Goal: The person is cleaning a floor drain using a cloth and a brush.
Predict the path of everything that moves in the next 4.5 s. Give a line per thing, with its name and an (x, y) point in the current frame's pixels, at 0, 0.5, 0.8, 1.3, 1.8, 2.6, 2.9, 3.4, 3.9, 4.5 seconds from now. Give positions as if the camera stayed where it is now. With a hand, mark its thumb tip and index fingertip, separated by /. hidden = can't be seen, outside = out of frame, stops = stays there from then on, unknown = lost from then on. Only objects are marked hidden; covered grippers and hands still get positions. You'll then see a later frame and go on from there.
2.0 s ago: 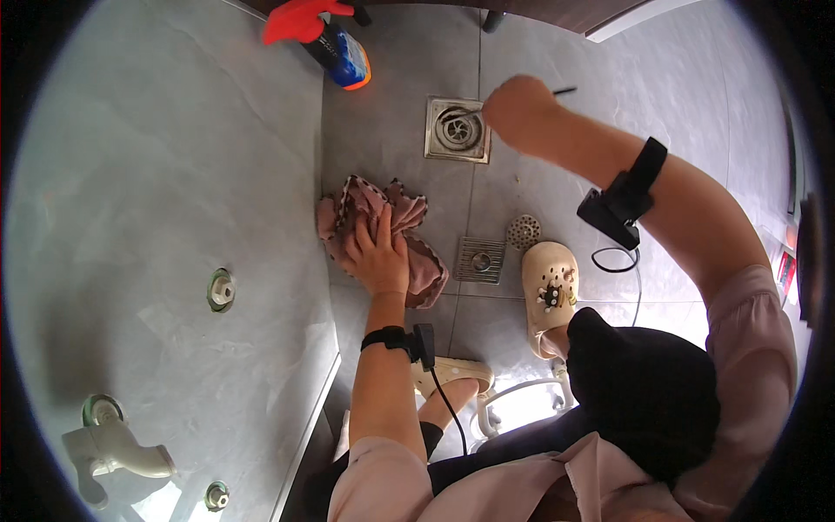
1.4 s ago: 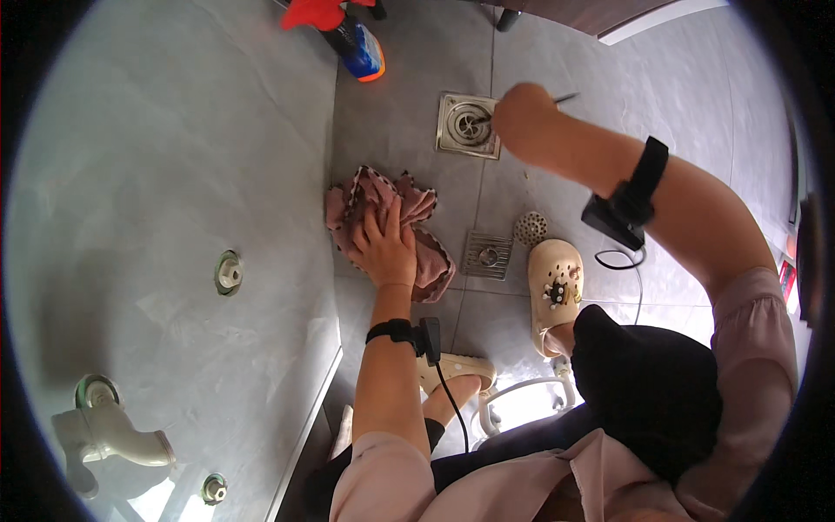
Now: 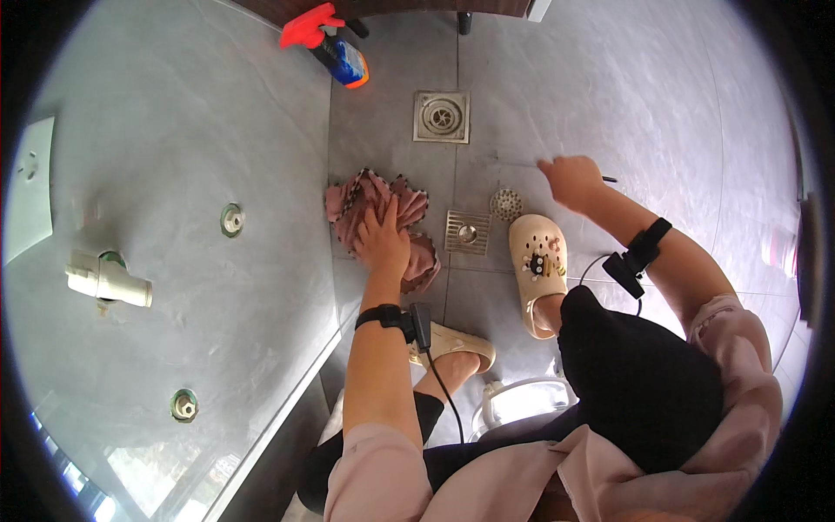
thin black cleaning brush: (532, 166) (556, 176) (556, 194) (545, 208) (544, 200) (553, 170) (517, 123) (460, 106) (460, 125) (455, 162)
pink cloth with checkered trim: (382, 223) (381, 224) (379, 213) (379, 213) (379, 213) (379, 213) (379, 213) (379, 206) (382, 208) (380, 213)
left hand: (399, 230)/(391, 198) (397, 229)/(387, 194) (434, 207)/(428, 186) (497, 185)/(498, 177) (491, 196)/(486, 193) (489, 199)/(485, 183) (455, 197)/(451, 196) (408, 231)/(382, 229) (424, 239)/(397, 233) (422, 245)/(395, 226)
right hand: (556, 180)/(542, 166) (578, 188)/(565, 169) (573, 200)/(566, 200) (567, 211)/(562, 213) (568, 204)/(560, 210) (580, 193)/(568, 179) (549, 137)/(533, 122) (492, 117)/(466, 110) (489, 135)/(465, 131) (488, 145)/(456, 146)

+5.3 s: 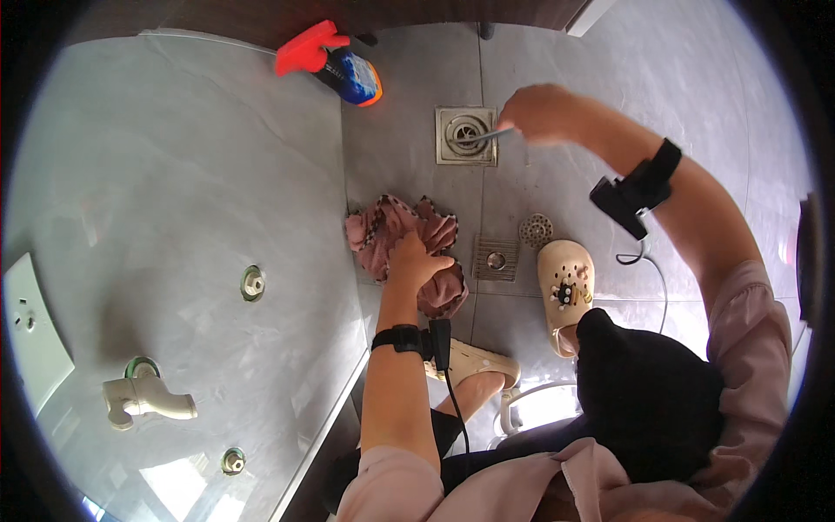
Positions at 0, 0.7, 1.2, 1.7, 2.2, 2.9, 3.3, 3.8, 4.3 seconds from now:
thin black cleaning brush: (493, 134) (484, 114) (485, 129) (503, 153) (520, 165) (558, 137) (551, 138) (553, 149) (561, 162)
pink cloth with checkered trim: (404, 243) (403, 243) (402, 244) (405, 244) (403, 244) (397, 144) (399, 152) (395, 169) (404, 296)
left hand: (449, 260)/(419, 237) (448, 258)/(419, 241) (450, 257)/(420, 239) (447, 258)/(421, 242) (434, 248)/(408, 236) (360, 120)/(342, 113) (374, 149)/(348, 129) (370, 153)/(356, 132) (385, 306)/(367, 290)
right hand: (527, 126)/(501, 127) (532, 124)/(527, 122) (537, 128)/(518, 126) (552, 155)/(527, 147) (562, 173)/(533, 157) (598, 172)/(583, 150) (585, 173)/(571, 150) (590, 179)/(576, 156) (586, 187)/(575, 165)

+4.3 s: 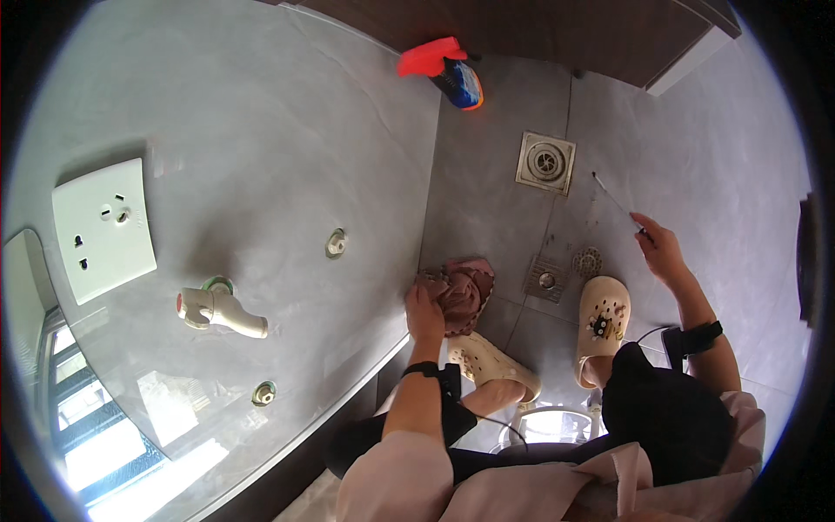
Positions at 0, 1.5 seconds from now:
thin black cleaning brush: (624, 206) (661, 179)
pink cloth with checkered trim: (458, 292) (475, 216)
blue spray bottle with red trigger: (450, 74) (414, 306)
left hand: (437, 297)/(425, 278) (430, 328)/(413, 307)
right hand: (642, 234)/(637, 212) (473, 202)/(459, 184)

